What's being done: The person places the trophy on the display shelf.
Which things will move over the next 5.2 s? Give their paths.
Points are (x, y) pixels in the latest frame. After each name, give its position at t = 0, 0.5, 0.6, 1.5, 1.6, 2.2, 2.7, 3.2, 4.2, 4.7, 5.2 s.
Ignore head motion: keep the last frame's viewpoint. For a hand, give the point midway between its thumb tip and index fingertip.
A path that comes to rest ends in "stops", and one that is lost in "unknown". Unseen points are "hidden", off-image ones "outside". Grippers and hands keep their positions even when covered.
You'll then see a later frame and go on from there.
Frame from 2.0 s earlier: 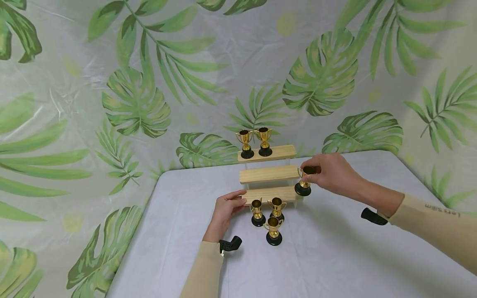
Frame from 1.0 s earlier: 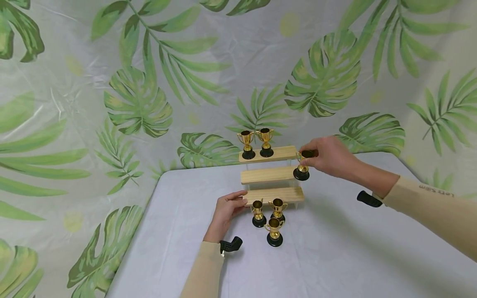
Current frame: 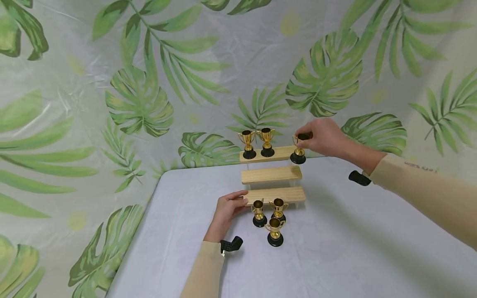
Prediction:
small gold trophy with black base: (300, 149) (297, 141) (296, 140) (287, 139) stops
right hand: (299, 142) (296, 134) (296, 133) (286, 132) (285, 133) (283, 133) (282, 133) (284, 131) (290, 129) (293, 138) (293, 151)

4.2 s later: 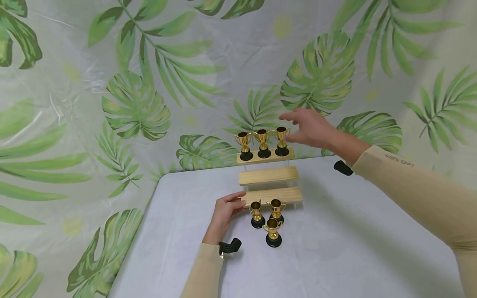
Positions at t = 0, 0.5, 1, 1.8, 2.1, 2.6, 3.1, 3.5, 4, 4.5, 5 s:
right hand: (285, 129) (288, 138) (288, 151) (289, 165) (289, 170) (285, 180) (279, 192) (277, 199) (275, 203) stops

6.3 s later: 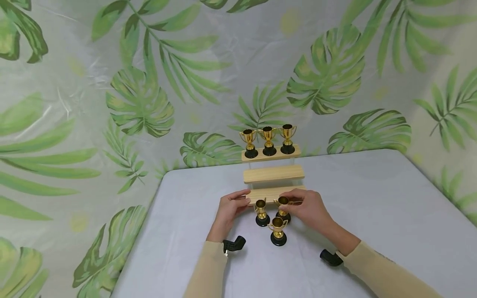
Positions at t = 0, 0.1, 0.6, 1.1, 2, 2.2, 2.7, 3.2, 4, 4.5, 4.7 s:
small gold trophy with black base: (283, 210) (284, 210) (289, 209) (288, 205) (284, 197) (283, 195) (279, 185) (272, 174) (264, 159) (262, 161) (261, 164)
right hand: (282, 202) (283, 202) (287, 200) (287, 196) (283, 188) (282, 185) (279, 175) (271, 164) (264, 149) (260, 151) (260, 154)

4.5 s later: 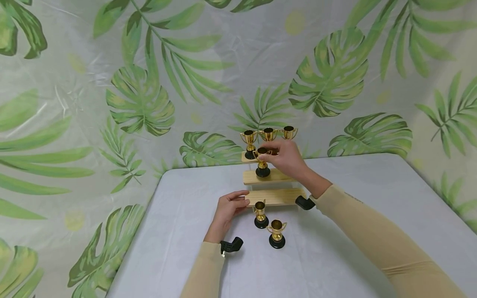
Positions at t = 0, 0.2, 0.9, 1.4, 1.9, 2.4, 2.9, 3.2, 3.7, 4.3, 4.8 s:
right hand: (261, 153) (261, 156) (261, 156) (261, 155) (261, 156) (265, 155) (270, 158) (275, 161) (276, 173) (278, 190) (278, 208)

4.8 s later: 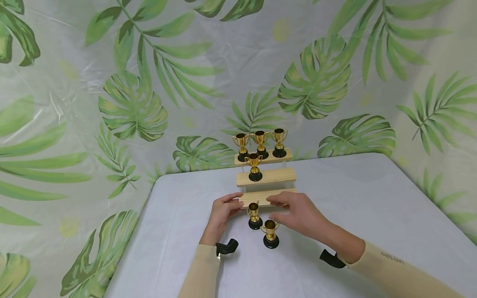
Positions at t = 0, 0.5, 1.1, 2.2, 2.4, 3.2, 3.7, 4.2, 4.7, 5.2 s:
small gold trophy with black base: (271, 234) (271, 234) (271, 234) (270, 235) (271, 235) (270, 234) (271, 232) (273, 225) (276, 217) (277, 209)
right hand: (271, 207) (269, 220) (269, 225) (269, 227) (269, 228) (268, 230) (269, 227) (272, 220) (275, 211) (277, 203)

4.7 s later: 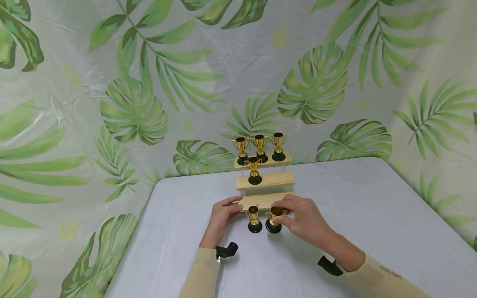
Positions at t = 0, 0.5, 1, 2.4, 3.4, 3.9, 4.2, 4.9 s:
small gold trophy with black base: (275, 220) (276, 212) (277, 202) (275, 171) stops
right hand: (274, 214) (276, 205) (277, 194) (275, 162) (272, 159) stops

